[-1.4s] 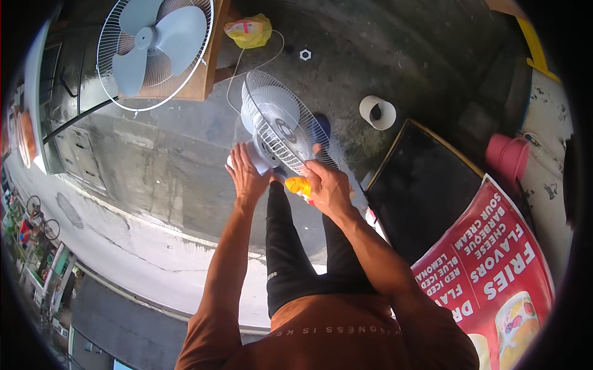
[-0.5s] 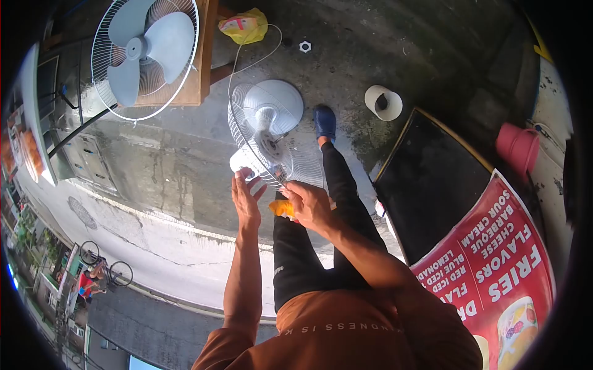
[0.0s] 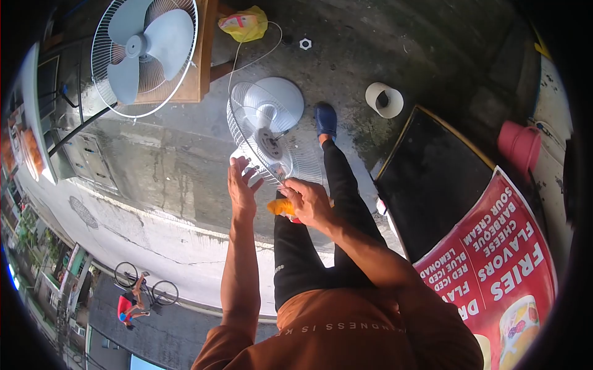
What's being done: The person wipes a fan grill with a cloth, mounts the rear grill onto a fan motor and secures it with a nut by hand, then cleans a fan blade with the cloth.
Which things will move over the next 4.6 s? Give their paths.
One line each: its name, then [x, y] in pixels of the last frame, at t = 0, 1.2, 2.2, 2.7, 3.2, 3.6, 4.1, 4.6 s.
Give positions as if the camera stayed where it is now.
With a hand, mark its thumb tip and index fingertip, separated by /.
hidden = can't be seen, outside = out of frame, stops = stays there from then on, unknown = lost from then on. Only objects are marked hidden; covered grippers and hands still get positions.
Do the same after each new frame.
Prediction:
white wire rear fan grill: [274, 143] [256, 141] [252, 148] [254, 135] [255, 130] [247, 122] [244, 139] [239, 148]
yellow and pink cloth: [282, 208] [287, 207] [199, 53] [160, 62] stops
white plastic lock nut: [305, 43] [305, 43] [305, 43] [305, 43] [303, 44] [303, 40] [127, 70] [133, 54]
left hand: [230, 161]/[243, 157] [249, 157]/[243, 152] [246, 159]/[242, 156] [246, 162]/[239, 155] [241, 153]/[240, 164] [240, 151]/[237, 153] [247, 158]/[240, 156] [241, 160]/[241, 157]
right hand: [287, 190]/[284, 187] [279, 193]/[281, 178] [180, 84]/[164, 62] [287, 50]/[287, 42] [302, 51]/[305, 38] [298, 43]/[309, 32] [139, 70]/[124, 60] [141, 68]/[132, 55]

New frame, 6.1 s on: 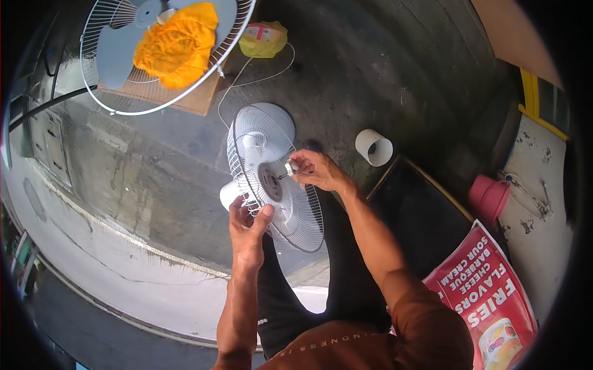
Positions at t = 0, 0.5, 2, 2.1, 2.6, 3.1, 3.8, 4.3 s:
white wire rear fan grill: [276, 179] [284, 177] stops
white plastic lock nut: [292, 167] [287, 175] [283, 177] [283, 175] [280, 179] [279, 179] [282, 179] [286, 176]
left hand: [268, 206]/[246, 194] [273, 201]/[252, 191] stops
right hand: [296, 179]/[291, 160] [283, 189]/[278, 168] [278, 182]/[279, 172] [281, 181]/[279, 164] [277, 182]/[284, 176] [277, 177]/[283, 172] [273, 175]/[283, 175] [278, 183]/[275, 170]

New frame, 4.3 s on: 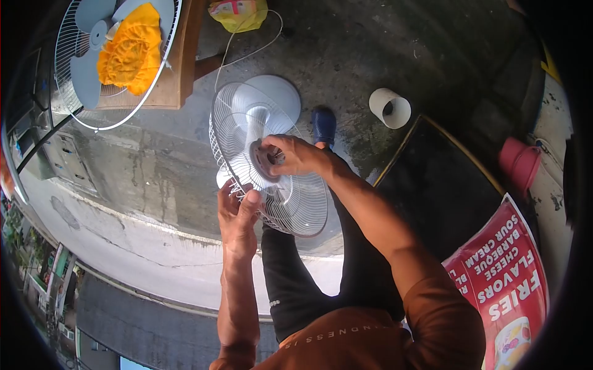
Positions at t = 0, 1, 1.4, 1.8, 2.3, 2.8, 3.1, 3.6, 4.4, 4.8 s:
right hand: [268, 163]/[266, 149] [267, 163]/[273, 160] [266, 165]/[266, 153] [267, 152]/[269, 158] [271, 168]/[264, 152] [272, 168]/[267, 149] [276, 172]/[267, 153] [275, 171]/[273, 158] [275, 170]/[266, 149] [275, 169]/[268, 152]

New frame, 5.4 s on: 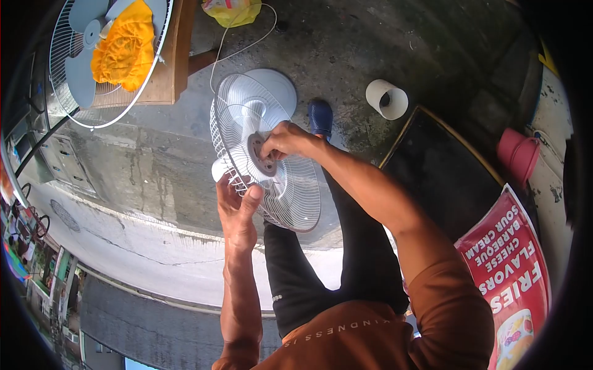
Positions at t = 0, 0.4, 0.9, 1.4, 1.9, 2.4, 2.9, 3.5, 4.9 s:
white wire rear fan grill: [265, 154] [265, 153] [264, 153] [264, 153] [264, 152] [264, 153] [265, 153] [267, 152] [192, 190]
white plastic lock nut: [269, 151] [269, 152] [267, 150] [267, 149] [266, 148] [266, 149] [264, 151] [192, 189] [192, 189]
white fan stand with motor: [247, 133] [247, 133] [247, 133] [247, 133] [247, 133] [247, 133] [247, 133] [248, 138] [190, 170]
left hand: [255, 186]/[235, 167] [256, 187]/[236, 167] [253, 188]/[235, 168] [254, 188]/[235, 169] [254, 188]/[234, 168] [254, 188]/[234, 168] [219, 187]/[224, 173] [256, 189]/[227, 165] [188, 205]/[170, 186]
right hand: [263, 156]/[268, 152] [275, 164]/[261, 145] [271, 161]/[261, 144] [269, 162]/[263, 145] [268, 162]/[263, 145] [268, 162]/[263, 145] [275, 149]/[275, 139] [281, 143]/[281, 143] [209, 184]/[204, 166]

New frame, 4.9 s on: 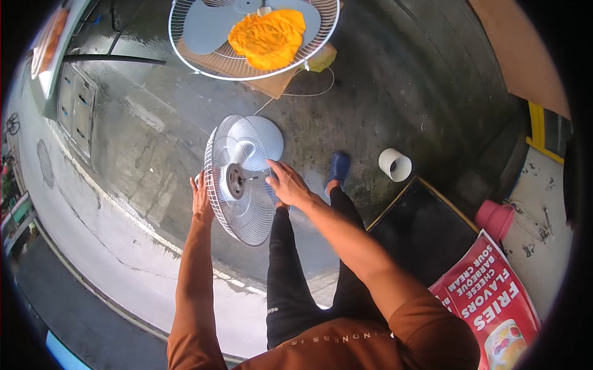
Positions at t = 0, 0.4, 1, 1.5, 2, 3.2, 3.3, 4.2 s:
grey three-wing fan blade: [248, 5] [248, 5] [248, 5] [247, 9] outside [397, 140] [396, 157] [404, 186]
left hand: [224, 195]/[216, 170] [227, 202]/[209, 184] [252, 269]/[251, 270] [288, 272]/[289, 270] [279, 179]/[273, 178] [247, 268]/[248, 261] [247, 269]/[249, 264] [247, 172]/[251, 169]
right hand: [270, 177]/[270, 161] [321, 169]/[327, 151] [272, 89]/[286, 56] [233, 16]/outside outside [391, 169]/[398, 135] [389, 182]/[396, 152] [406, 192]/[406, 178]

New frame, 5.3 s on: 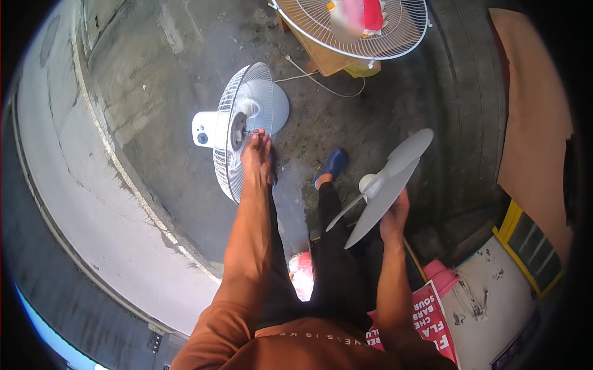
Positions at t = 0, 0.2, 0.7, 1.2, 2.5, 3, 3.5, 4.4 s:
grey three-wing fan blade: [378, 188] [420, 94] [353, 8] outside stops
left hand: [254, 134]/[256, 130] [255, 131]/[258, 132] [236, 188]/[239, 187] [205, 129]/[196, 130] stops
right hand: [377, 195]/[389, 174] [405, 112]/[429, 88] [349, 15]/outside [257, 131]/[263, 136] [259, 128]/[262, 143] [263, 130]/[264, 138] [260, 130]/[263, 139] [260, 137]/[263, 139]

